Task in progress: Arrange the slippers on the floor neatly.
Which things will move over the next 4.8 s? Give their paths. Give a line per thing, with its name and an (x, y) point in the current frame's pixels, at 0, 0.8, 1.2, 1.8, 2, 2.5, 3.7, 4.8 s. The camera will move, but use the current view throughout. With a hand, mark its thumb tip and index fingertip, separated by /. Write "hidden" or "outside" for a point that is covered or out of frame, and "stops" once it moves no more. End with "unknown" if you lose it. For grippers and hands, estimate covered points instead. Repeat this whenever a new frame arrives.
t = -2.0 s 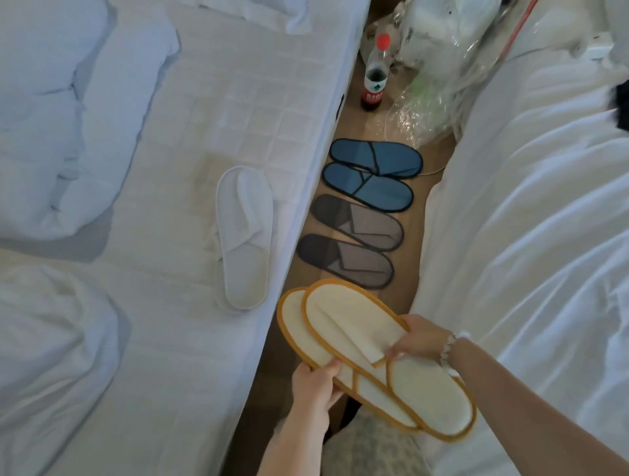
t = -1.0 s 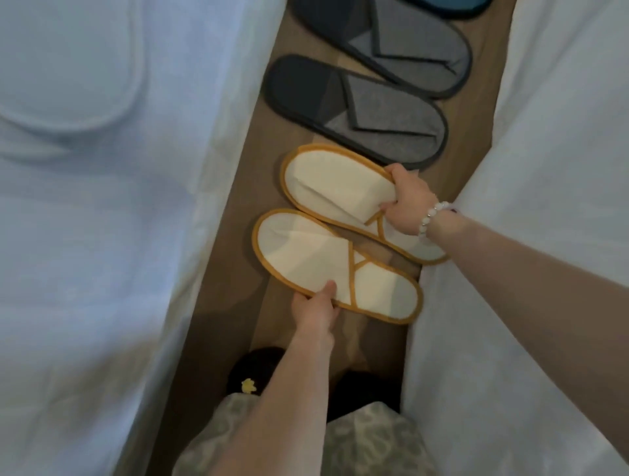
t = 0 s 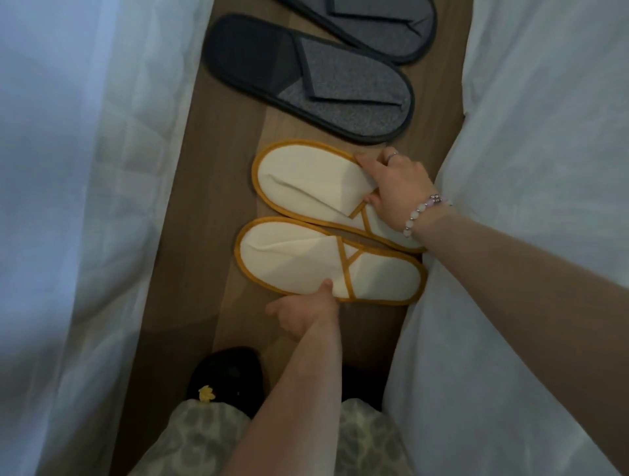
white disposable slipper: outside outside outside outside outside outside outside (268, 336)
white disposable slipper: outside outside outside outside outside outside (192, 472) (245, 390)
left hand: (331, 279)/(286, 307) (311, 250)/(326, 185) (307, 204)/(312, 115) unknown
right hand: (366, 190)/(356, 148) (359, 273)/(385, 227) (351, 256)/(385, 196) unknown

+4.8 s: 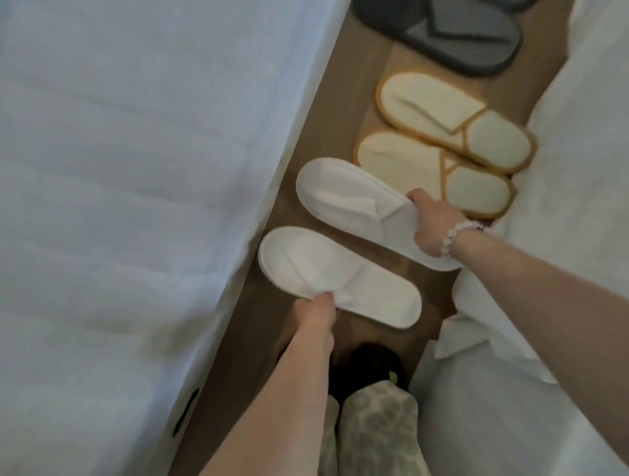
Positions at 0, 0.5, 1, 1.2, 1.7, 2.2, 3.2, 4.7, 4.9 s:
white disposable slipper: (378, 211) (372, 234) (399, 232) (403, 231) (404, 234) (451, 223) (404, 232) (395, 251) (395, 251)
white disposable slipper: (339, 276) (351, 284) (379, 282) (376, 282) (377, 283) (442, 286) (387, 285) (412, 299) (412, 299)
left hand: (335, 293)/(321, 293) (349, 303)/(336, 302) (384, 301)/(364, 310) (359, 299)/(338, 307) (345, 278)/(318, 259) (409, 229)/(396, 183) (377, 254)/(377, 212) (405, 260)/(419, 216) (479, 177)/(503, 106)
right hand: (421, 227)/(408, 200) (423, 248)/(411, 227) (445, 232)/(441, 216) (418, 255)/(420, 212) (398, 271)/(389, 232) (495, 249)/(498, 185) (410, 277)/(404, 228) (431, 254)/(429, 234) (544, 162)/(529, 146)

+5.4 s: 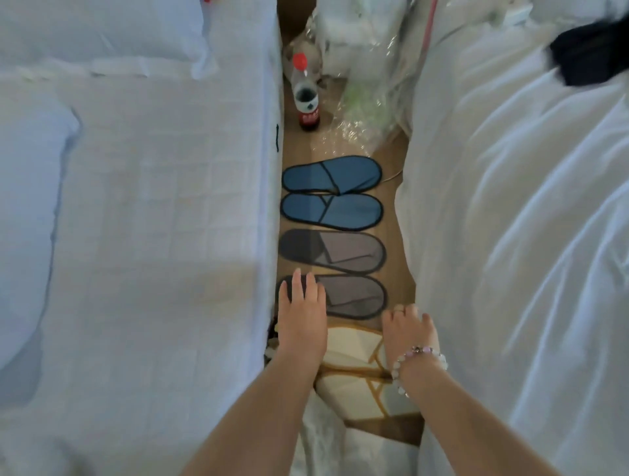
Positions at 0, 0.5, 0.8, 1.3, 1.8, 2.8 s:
left hand: (321, 312)/(318, 270) (294, 219)/(297, 179) (307, 206)/(309, 179) (321, 202)/(311, 182) (320, 268)/(315, 234) (307, 274)/(309, 252)
right hand: (392, 330)/(387, 306) (372, 223)/(374, 183) (367, 203)/(369, 173) (344, 200)/(352, 177) (340, 274)/(344, 235) (325, 276)/(327, 244)

